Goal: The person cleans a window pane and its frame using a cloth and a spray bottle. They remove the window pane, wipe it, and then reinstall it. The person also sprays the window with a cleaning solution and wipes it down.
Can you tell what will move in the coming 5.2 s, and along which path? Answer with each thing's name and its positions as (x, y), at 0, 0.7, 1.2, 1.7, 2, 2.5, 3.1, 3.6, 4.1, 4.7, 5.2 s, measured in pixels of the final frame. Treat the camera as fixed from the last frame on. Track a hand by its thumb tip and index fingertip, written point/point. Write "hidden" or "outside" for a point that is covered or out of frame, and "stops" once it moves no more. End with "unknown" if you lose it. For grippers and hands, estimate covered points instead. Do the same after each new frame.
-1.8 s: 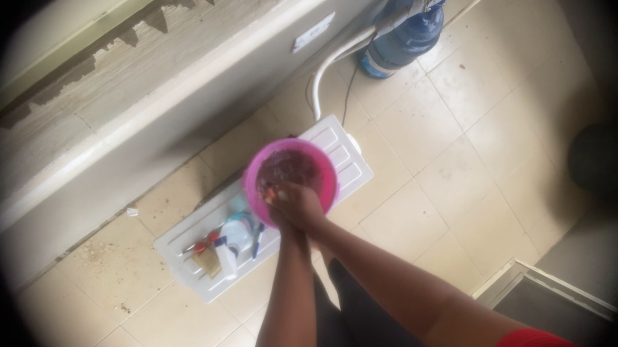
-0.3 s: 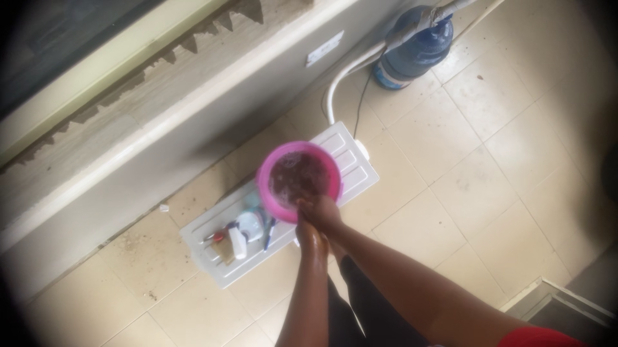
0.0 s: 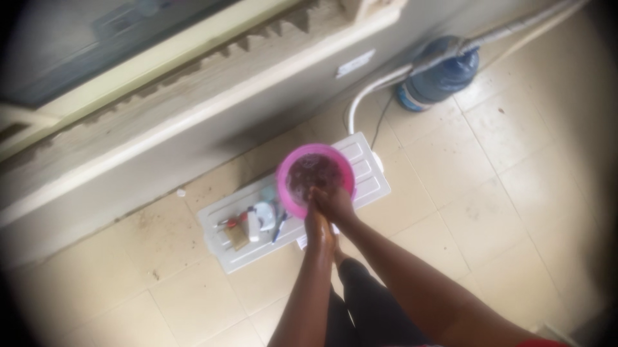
spray bottle with blue liquid and white trigger: (261, 219) (251, 234) (243, 247) (239, 271) (182, 339) outside outside outside outside outside outside
white cleaning cloth: (320, 198) (262, 273) (166, 310) (125, 304) (120, 302) (144, 263) (157, 250) (139, 247) (68, 268) (74, 279) (91, 292)
left hand: (311, 194)/(319, 192) (256, 274)/(250, 261) (157, 312)/(157, 293) (111, 307)/(114, 286) (102, 305)/(108, 280) (124, 262)/(127, 238) (140, 243)/(142, 220) (125, 241)/(128, 216) (45, 279)/(53, 243) (54, 288)/(62, 255) (76, 299)/(83, 270)
right hand: (315, 191)/(313, 200) (262, 235)/(260, 199) (294, 203)/(293, 198) (291, 206)/(279, 204) (243, 255)/(233, 242) (249, 254)/(253, 238) (212, 334)/(216, 307) outside unknown

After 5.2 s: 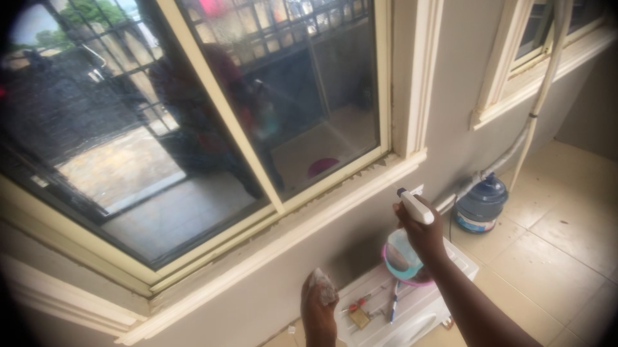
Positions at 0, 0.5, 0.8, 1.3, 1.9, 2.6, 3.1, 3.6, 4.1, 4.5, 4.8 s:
spray bottle with blue liquid and white trigger: (406, 246) (415, 248) (430, 242) (463, 258) (493, 255) (447, 174) (405, 94) (375, 138) (411, 238) (397, 271) (388, 268)
white cleaning cloth: (323, 286) (331, 292) (338, 296) (362, 296) (383, 301) (363, 294) (345, 294) (351, 281) (355, 275) (380, 292) (382, 293)
left hand: (319, 286)/(317, 272) (324, 290)/(323, 276) (331, 293)/(329, 280) (357, 294)/(352, 281) (379, 298)/(370, 287) (358, 286)/(353, 277) (340, 273)/(336, 266) (340, 270)/(335, 261) (349, 274)/(341, 266) (369, 291)/(368, 289) (373, 292)/(370, 289)
right hand: (396, 208)/(398, 203) (421, 215)/(419, 209) (446, 203)/(442, 204) (447, 222)/(446, 215) (468, 214)/(469, 212) (477, 130)/(468, 121) (440, 29)/(432, 29) (377, 95)/(374, 92) (389, 213)/(389, 209) (386, 261)/(390, 258) (382, 262)/(385, 258)

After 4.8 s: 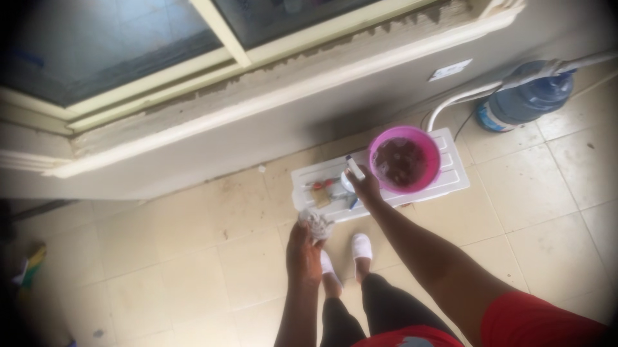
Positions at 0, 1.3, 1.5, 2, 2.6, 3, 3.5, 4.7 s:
white cleaning cloth: (317, 226) (237, 117) (191, 83) outside hidden hidden hidden hidden
left hand: (303, 225)/(307, 214) (190, 130)/(202, 117) (155, 87)/(163, 71) outside unknown
right hand: (346, 172)/(355, 167) (257, 93)/(247, 93) (212, 45)/(211, 37) outside unknown

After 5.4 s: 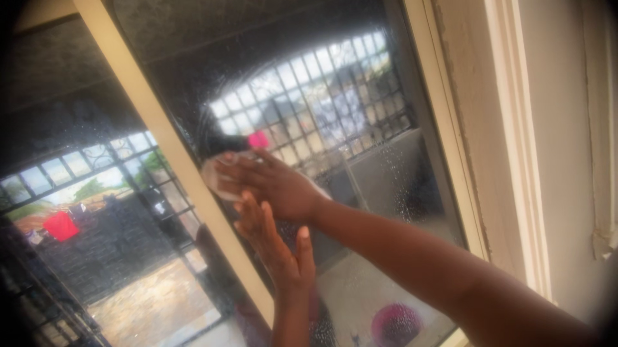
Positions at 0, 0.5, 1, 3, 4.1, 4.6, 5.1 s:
white cleaning cloth: (228, 175) (436, 157) (274, 182) hidden (368, 152) (403, 193) (447, 221)
left hand: (301, 227)/(263, 202) (298, 266)/(265, 237) (289, 280)/(249, 237) (170, 320)/(144, 278) (308, 319)/(288, 289) (296, 329)/(275, 300) (291, 339)/(261, 312)
right hand: (249, 190)/(222, 173) (428, 168)/(438, 150) (262, 212)/(266, 181) (136, 108)/(132, 101) (357, 171)/(364, 144) (385, 212)/(400, 186) (430, 135)/(435, 131)

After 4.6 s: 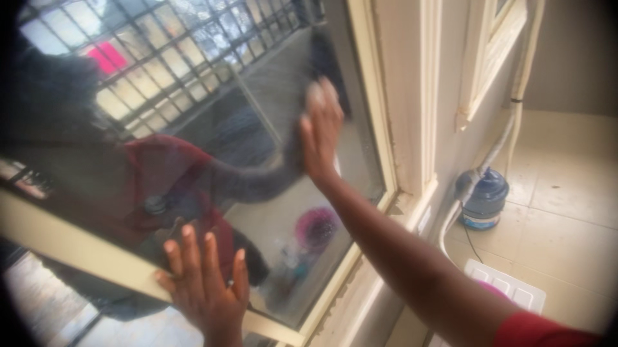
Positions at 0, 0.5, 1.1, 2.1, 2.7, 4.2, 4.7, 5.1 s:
white cleaning cloth: (320, 96) (363, 118) (398, 135) (388, 201) (409, 197) (407, 196) stops
left hand: (239, 253)/(210, 235) (236, 264)/(197, 251) (345, 266)/(323, 246) (389, 277)/(380, 258) (387, 285)/(380, 268) (379, 296)/(374, 282) (382, 294)/(376, 280) (384, 291)/(378, 277)
right hand: (305, 121)/(316, 89) (339, 26)/(343, 21) (387, 152)/(396, 134) (386, 200)/(388, 192) (410, 180)/(415, 180) (408, 185)/(410, 181) (403, 181)/(407, 182) (404, 185)/(403, 185)

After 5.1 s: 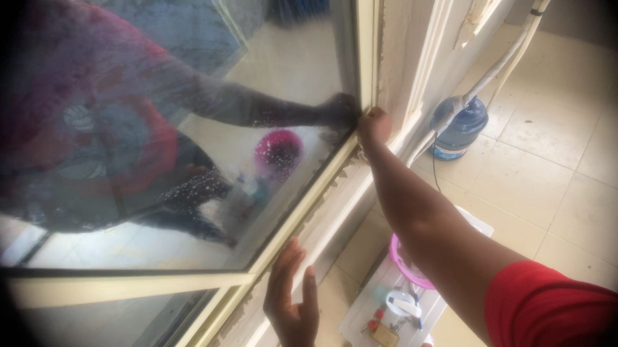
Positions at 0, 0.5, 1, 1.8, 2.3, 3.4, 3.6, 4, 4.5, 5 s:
white cleaning cloth: (365, 135) (372, 152) (349, 116) (229, 202) (329, 128) (282, 217) (312, 176) (276, 213) (110, 159) (275, 226)
left hand: (307, 269)/(303, 253) (309, 274)/(306, 259) (309, 282)/(304, 265) (249, 288)/(250, 278) (274, 285)/(275, 277) (247, 293)/(247, 284) (245, 302)/(245, 292) (231, 313)/(231, 305) (218, 328)/(211, 319) (235, 297)/(234, 288)
right hand: (367, 121)/(365, 121) (381, 136)/(365, 129) (349, 118)/(358, 111) (226, 221)/(212, 209) (317, 121)/(322, 114) (266, 223)/(290, 206) (302, 176)/(321, 164) (262, 219)/(285, 197) (95, 193)/(55, 170) (266, 252)/(264, 227)

